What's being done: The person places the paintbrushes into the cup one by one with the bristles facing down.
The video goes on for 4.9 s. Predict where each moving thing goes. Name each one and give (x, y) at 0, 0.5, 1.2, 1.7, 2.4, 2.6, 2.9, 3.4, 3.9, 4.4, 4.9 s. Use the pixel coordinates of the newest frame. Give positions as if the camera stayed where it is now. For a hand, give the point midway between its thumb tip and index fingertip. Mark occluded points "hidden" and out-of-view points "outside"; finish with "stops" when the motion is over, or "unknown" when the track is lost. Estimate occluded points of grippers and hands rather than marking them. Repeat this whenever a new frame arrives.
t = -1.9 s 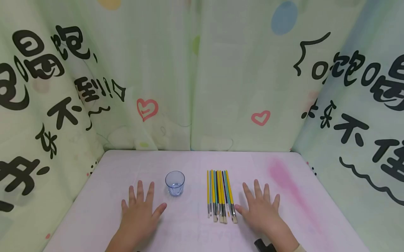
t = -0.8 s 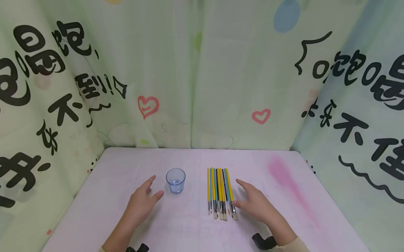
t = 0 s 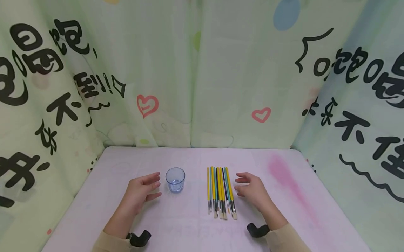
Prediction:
yellow flat paintbrush: (230, 193) (230, 193) (230, 193) (230, 193) (231, 193) (231, 193) (231, 192) (232, 193) (232, 189) (225, 179) (217, 171)
left hand: (166, 177) (168, 173) (173, 172) stops
right hand: (240, 179) (237, 178) (235, 177) (234, 178) (234, 179) (234, 179) (234, 178) (234, 178) (234, 174) (229, 163) (222, 156)

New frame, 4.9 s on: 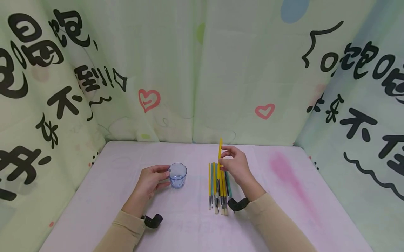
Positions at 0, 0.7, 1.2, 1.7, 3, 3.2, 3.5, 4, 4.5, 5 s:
yellow flat paintbrush: (219, 168) (204, 159) (196, 152) (185, 147) (171, 159) (170, 160) stops
right hand: (224, 152) (210, 146) (202, 140) (192, 138) (175, 150) (174, 150) (173, 151) (178, 151) (186, 151) (197, 154)

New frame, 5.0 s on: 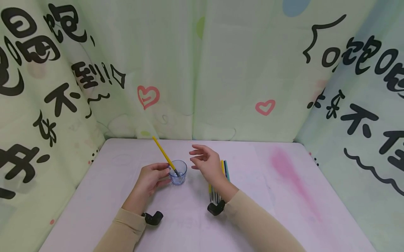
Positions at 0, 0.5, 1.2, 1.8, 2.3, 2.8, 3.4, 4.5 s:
teal paintbrush: (227, 173) (227, 173) (227, 173) (227, 173) (227, 173) (227, 173) (233, 184) (234, 182)
right hand: (197, 151) (208, 155) (219, 160) (230, 163) (235, 168) stops

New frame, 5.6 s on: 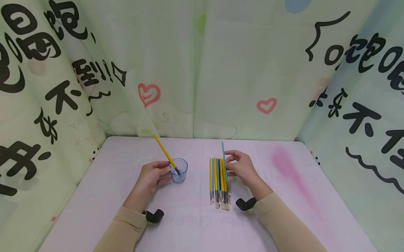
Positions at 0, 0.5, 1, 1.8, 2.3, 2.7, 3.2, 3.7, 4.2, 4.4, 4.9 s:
teal paintbrush: (226, 169) (220, 166) (213, 159) (199, 151) (192, 146) (186, 142) (181, 147) (180, 151) (178, 154) (176, 155) (170, 156)
right hand: (229, 157) (223, 153) (217, 149) (204, 141) (199, 137) (193, 134) (187, 137) (185, 141) (183, 145) (182, 147) (184, 148)

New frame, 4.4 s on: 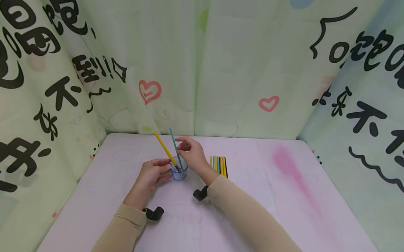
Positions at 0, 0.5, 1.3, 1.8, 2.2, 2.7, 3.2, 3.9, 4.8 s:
right hand: (182, 145) (185, 146) (196, 148) (201, 150) (206, 153) (211, 155) (218, 157) (228, 160) (235, 163)

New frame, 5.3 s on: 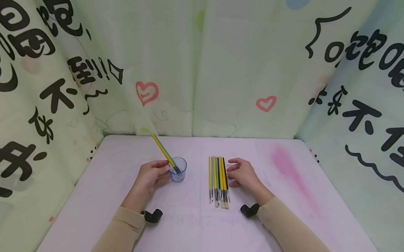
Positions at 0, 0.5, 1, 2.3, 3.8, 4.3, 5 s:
thin dark purple paintbrush: (227, 180) (227, 180) (227, 180) (229, 178) (228, 178) (228, 174) (223, 170)

